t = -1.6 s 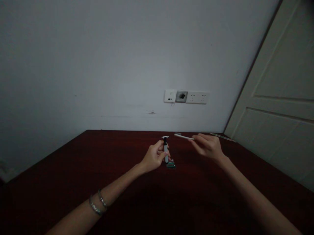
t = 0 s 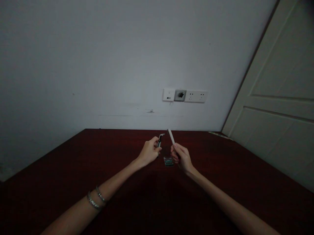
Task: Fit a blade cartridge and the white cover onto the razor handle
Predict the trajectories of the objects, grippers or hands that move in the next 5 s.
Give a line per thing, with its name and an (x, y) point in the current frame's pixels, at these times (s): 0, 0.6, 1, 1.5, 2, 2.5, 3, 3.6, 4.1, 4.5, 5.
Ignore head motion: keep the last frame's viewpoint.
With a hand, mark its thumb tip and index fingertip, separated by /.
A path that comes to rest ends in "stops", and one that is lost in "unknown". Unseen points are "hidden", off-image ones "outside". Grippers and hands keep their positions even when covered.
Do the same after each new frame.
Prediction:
grey and black razor handle: (159, 144) (160, 144) (162, 145) (160, 145) (160, 146) (152, 139) (154, 142) (155, 144) stops
white toothbrush with dark bristles: (174, 144) (169, 151) (172, 147) (165, 154) (170, 146) (183, 136) (172, 176) (167, 177) stops
left hand: (162, 149)/(162, 145) (164, 147)/(164, 143) (165, 149)/(166, 144) (164, 149)/(165, 145) (163, 149)/(164, 144) (155, 141)/(154, 137) (156, 145)/(156, 141) (158, 147)/(157, 142) stops
right hand: (173, 147)/(171, 154) (169, 150)/(168, 158) (169, 150)/(169, 159) (167, 151)/(167, 161) (168, 149)/(167, 158) (184, 139)/(178, 140) (174, 177)/(170, 178) (169, 179)/(163, 177) (172, 157)/(169, 158) (169, 160)/(168, 162) (169, 161)/(169, 162)

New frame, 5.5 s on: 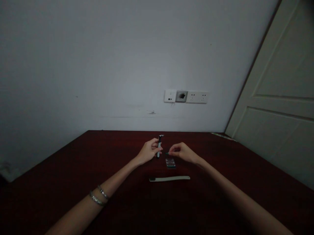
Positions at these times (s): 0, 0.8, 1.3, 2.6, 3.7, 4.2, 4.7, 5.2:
dark blade cartridge with green strip: (168, 154) (163, 145) (163, 144) (163, 135) stops
left hand: (162, 149)/(161, 144) (161, 144)/(160, 140) (161, 142)/(159, 138) (165, 150)/(163, 145) (164, 150)/(163, 148) (164, 150)/(162, 151) stops
right hand: (169, 153)/(169, 155) (169, 147)/(166, 145) (169, 147)/(164, 145) (167, 134)/(165, 137) (166, 138)/(165, 142) (166, 137)/(165, 140) stops

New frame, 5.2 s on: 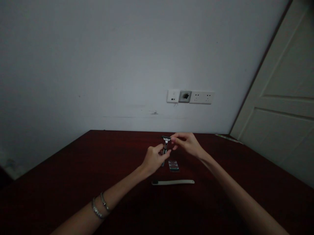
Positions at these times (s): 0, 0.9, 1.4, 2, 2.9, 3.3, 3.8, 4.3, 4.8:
grey and black razor handle: (165, 149) (164, 148) (164, 151) (162, 141) (165, 146) stops
left hand: (169, 151)/(166, 155) (169, 151)/(166, 154) (170, 152)/(167, 155) (163, 138)/(165, 147) (166, 144)/(167, 154) (166, 145)/(167, 154) stops

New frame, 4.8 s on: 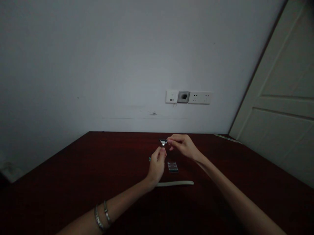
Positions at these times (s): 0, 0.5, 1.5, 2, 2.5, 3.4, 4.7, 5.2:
grey and black razor handle: (162, 148) (161, 147) (155, 147) (157, 149) (158, 163) (157, 164) (159, 168) (159, 168)
dark blade cartridge with green strip: (163, 140) (162, 141) (156, 130) (156, 133) (157, 152) (155, 154) hidden hidden
green-edged blade cartridge: hidden hidden (151, 160) (151, 160) (151, 160) (150, 160) (161, 151) (161, 153)
left hand: (163, 148)/(165, 157) (162, 148)/(164, 156) (154, 135)/(162, 141) (154, 135)/(161, 143) (145, 159)/(143, 159) (150, 164)/(150, 161) (158, 157)/(161, 149) (160, 158)/(164, 148)
right hand: (168, 142)/(167, 146) (167, 142)/(166, 148) (169, 141)/(168, 146) (156, 153)/(159, 159) (158, 169)/(161, 167) (156, 168)/(160, 167) (164, 149)/(165, 154) (164, 149)/(164, 153)

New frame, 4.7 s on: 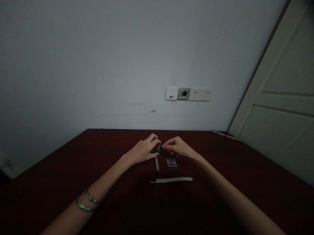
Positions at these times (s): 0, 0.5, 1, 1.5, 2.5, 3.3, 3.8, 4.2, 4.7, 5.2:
green-edged blade cartridge: (160, 148) (161, 149) (162, 138) (159, 141) (172, 163) (172, 163) (172, 163) (172, 164) hidden hidden
left hand: (158, 154)/(160, 146) (160, 155)/(163, 145) (157, 140)/(159, 142) (157, 142)/(157, 149) (164, 161)/(166, 153) (162, 157)/(165, 154) (162, 159)/(165, 157) (157, 153)/(163, 152) (139, 144)/(144, 143) (144, 146)/(148, 145)
right hand: (163, 146)/(164, 151) (163, 146)/(164, 150) (166, 136)/(164, 137) (163, 142)/(162, 139) (172, 160)/(171, 161) (174, 162)/(172, 163) (173, 163)/(172, 163) (172, 163)/(170, 163) (156, 160)/(159, 158) (159, 160)/(159, 156)

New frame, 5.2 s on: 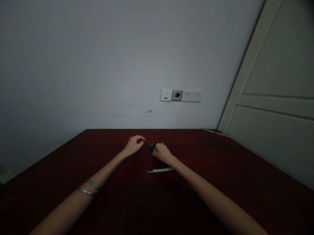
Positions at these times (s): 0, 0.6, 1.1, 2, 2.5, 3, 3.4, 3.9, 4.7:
grey and black razor handle: (155, 151) (202, 150) stops
white toothbrush with dark bristles: (166, 170) (166, 170) (166, 170) (166, 170) (166, 170) (167, 168) (166, 169) (166, 166) (181, 150)
dark blade cartridge with green strip: (152, 146) (197, 144) stops
green-edged blade cartridge: hidden (168, 156) (168, 155) (176, 158) (211, 150) stops
clear plastic cartridge case: hidden (167, 156) (167, 155) (176, 158) (211, 150) stops
left hand: (142, 142)/(146, 141) (165, 158)/(165, 150) (166, 163)/(164, 152) (175, 168)/(173, 157) (166, 154)/(166, 150) (167, 166)/(168, 167) (167, 170)/(167, 169) (166, 167)/(166, 169) (176, 152)/(178, 150)
right hand: (155, 154)/(156, 151) (201, 151)/(203, 155) (198, 152)/(200, 155) (180, 168)/(175, 157) (215, 157)/(211, 151) (213, 157)/(206, 150) (211, 150)/(207, 143) (184, 162)/(181, 161) (188, 158)/(190, 159)

